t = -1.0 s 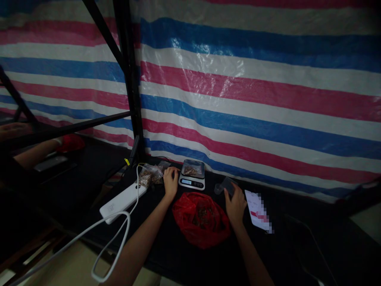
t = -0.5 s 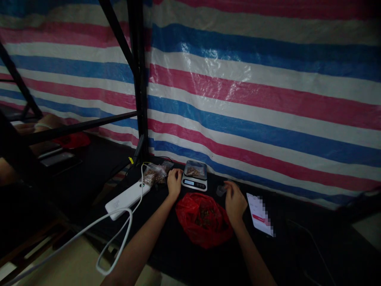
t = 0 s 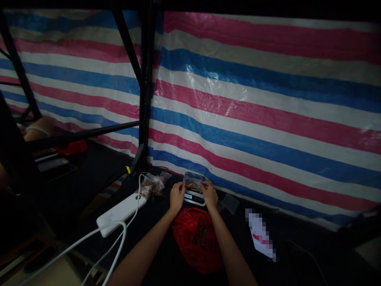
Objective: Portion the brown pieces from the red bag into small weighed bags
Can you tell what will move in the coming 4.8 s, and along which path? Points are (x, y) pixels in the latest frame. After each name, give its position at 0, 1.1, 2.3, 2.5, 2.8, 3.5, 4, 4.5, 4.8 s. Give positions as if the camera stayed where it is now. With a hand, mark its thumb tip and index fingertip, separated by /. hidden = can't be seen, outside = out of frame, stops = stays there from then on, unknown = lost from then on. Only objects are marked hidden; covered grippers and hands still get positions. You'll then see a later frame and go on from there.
small clear zip bag: (193, 185) (192, 198) (193, 201) (194, 200) (194, 201) (192, 201) (183, 188) (168, 177) (168, 177)
small clear zip bag: (230, 203) (230, 203) (230, 203) (230, 203) (230, 203) (230, 203) (230, 203) (232, 200) (229, 186)
left hand: (184, 184)/(188, 187) (192, 187)/(193, 189) (194, 191)/(194, 194) (192, 192)/(193, 194) (195, 194)/(195, 194) (192, 194)/(192, 195) (179, 180)/(178, 180) (181, 187)/(176, 186) (190, 188)/(188, 186)
right hand: (202, 183)/(202, 183) (202, 195)/(202, 190) (198, 196)/(197, 197) (198, 196)/(197, 197) (199, 196)/(198, 197) (196, 197)/(196, 197) (216, 193)/(212, 188) (231, 207)/(227, 206) (232, 196)/(229, 192)

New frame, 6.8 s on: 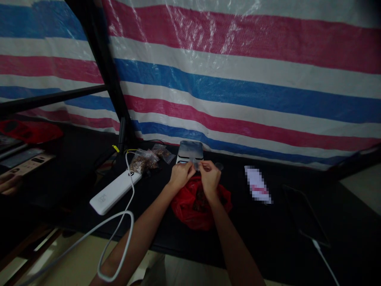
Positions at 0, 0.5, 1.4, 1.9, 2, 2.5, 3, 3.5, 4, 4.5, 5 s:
red plastic bag of brown pieces: (199, 204) (199, 204) (199, 204) (199, 204) (199, 204) (199, 204) (199, 204) (202, 202) (206, 180) (205, 183) (206, 186)
small clear zip bag: (195, 164) (195, 163) (193, 163) (188, 164) (188, 163) (193, 145) (191, 148) stops
small clear plastic cup: (219, 168) (219, 168) (219, 168) (219, 168) (219, 168) (219, 168) (221, 168) (229, 200) (228, 169) (225, 173) (221, 181)
left hand: (194, 167)/(191, 169) (192, 166)/(190, 171) (196, 169)/(195, 157) (195, 168)/(194, 158) (194, 167)/(194, 158) (199, 152)/(196, 139) (200, 182)/(199, 169) (208, 183)/(207, 181) (200, 169)/(199, 165) (198, 165)/(202, 162) (206, 172)/(209, 167)
right hand: (201, 163)/(200, 162) (197, 164)/(197, 163) (205, 161)/(200, 159) (194, 165)/(194, 165) (194, 165)/(193, 165) (228, 169)/(236, 160) (222, 170)/(223, 163) (227, 204)/(225, 195) (227, 176)/(225, 163) (228, 177)/(219, 166) (219, 189)/(215, 175)

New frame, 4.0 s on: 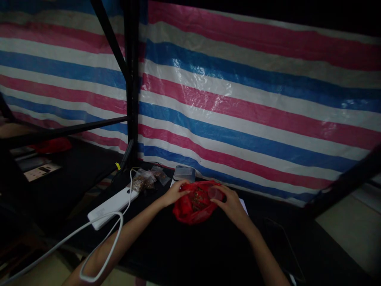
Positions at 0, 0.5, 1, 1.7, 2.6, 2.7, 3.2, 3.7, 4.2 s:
red plastic bag of brown pieces: (195, 202) (194, 205) (195, 207) (196, 210) (195, 216) (196, 217) (203, 220) (206, 217) (205, 215)
small clear plastic cup: (213, 193) (211, 196) (208, 205) (210, 204) (207, 214) (208, 214) stops
left hand: (192, 192)/(191, 188) (190, 189)/(193, 186) (196, 195)/(199, 191) (199, 203)/(200, 193) (195, 207)/(192, 201) (195, 207)/(192, 202) (194, 201)/(200, 199) (203, 198)/(207, 198) (200, 196)/(202, 194)
right hand: (212, 199)/(211, 188) (212, 200)/(206, 190) (206, 212)/(203, 199) (211, 208)/(206, 197) (210, 218)/(208, 206) (212, 218)/(210, 207) (215, 217)/(211, 217) (212, 217)/(211, 210) (211, 215)/(209, 210)

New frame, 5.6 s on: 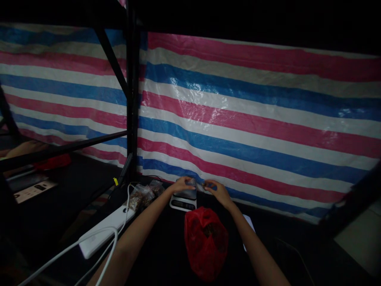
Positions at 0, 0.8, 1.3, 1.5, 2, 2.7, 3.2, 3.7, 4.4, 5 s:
red plastic bag of brown pieces: (206, 242) (206, 242) (206, 242) (206, 242) (203, 241) (207, 235) (200, 235) (200, 235) (200, 235) (199, 238)
small clear plastic cup: (204, 187) (201, 178) (226, 244) (221, 238) (214, 232) (213, 225) (220, 206) (209, 185) (200, 175) (213, 228)
left hand: (195, 187)/(195, 181) (199, 188)/(200, 181) (196, 192)/(196, 179) (205, 200)/(207, 191) (207, 215)/(202, 221) (205, 203)/(207, 208) (192, 195)/(193, 183) (194, 189)/(195, 183) (195, 187)/(197, 179) (205, 217)/(208, 207)
right hand: (206, 188)/(205, 182) (203, 180)/(197, 177) (228, 248)/(224, 241) (221, 241)/(221, 236) (214, 234)/(217, 233) (216, 230)/(214, 222) (222, 210)/(221, 201) (208, 186)/(207, 180) (202, 177)/(198, 174) (214, 232)/(214, 225)

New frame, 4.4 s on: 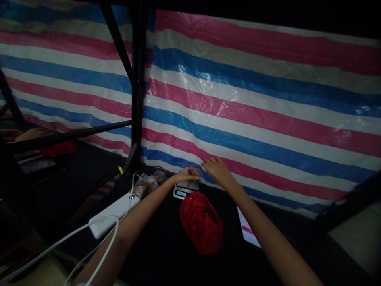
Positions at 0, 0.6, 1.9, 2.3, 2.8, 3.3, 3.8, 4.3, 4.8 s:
red plastic bag of brown pieces: (201, 223) (201, 225) (208, 250) (209, 245) (201, 240) (201, 240) (201, 240) (201, 240) (198, 249)
small clear plastic cup: (204, 167) (215, 217) (218, 236) (220, 237) (225, 208) (212, 180) (207, 168) (211, 193) (210, 230)
left hand: (199, 178)/(201, 171) (208, 206)/(210, 197) (211, 210)/(211, 215) (216, 208)/(216, 213) (199, 186)/(198, 178) unknown
right hand: (207, 169)/(202, 166) (216, 221)/(215, 215) (220, 241)/(217, 234) (218, 239)/(216, 229) (227, 212)/(225, 203) (210, 180)/(209, 175) (207, 171)/(203, 166) (212, 195)/(210, 188) (214, 235)/(211, 227)

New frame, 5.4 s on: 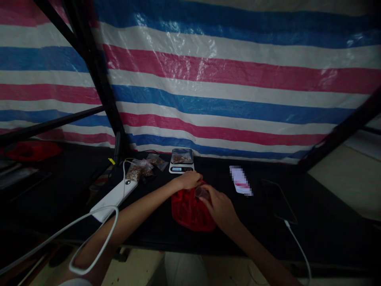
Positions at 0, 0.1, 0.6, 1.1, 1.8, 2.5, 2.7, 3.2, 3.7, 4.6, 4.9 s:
red plastic bag of brown pieces: (193, 207) (193, 206) (199, 211) (202, 212) (203, 200) (201, 199) (201, 199) (201, 199) (201, 199) (203, 205) (203, 208)
small clear plastic cup: (202, 194) (201, 194) (213, 199) (215, 202) (215, 195) (211, 155) (205, 152) (197, 141) (192, 141) (210, 188) (220, 199)
left hand: (202, 182)/(200, 184) (201, 181)/(199, 182) (199, 185)/(197, 186) (202, 182)/(203, 186) (210, 176)/(211, 177) (191, 160)/(189, 149) (190, 163)/(189, 155) (192, 151)/(193, 147) (191, 149)/(193, 146) (209, 192)/(214, 182) (205, 199)/(206, 193)
right hand: (203, 197)/(203, 190) (202, 198)/(202, 193) (215, 202)/(217, 196) (218, 205)/(218, 202) (217, 197)/(217, 191) (213, 157)/(212, 153) (207, 152)/(206, 150) (198, 143)/(198, 139) (194, 141)/(190, 140) (214, 192)/(211, 186) (221, 203)/(220, 198)

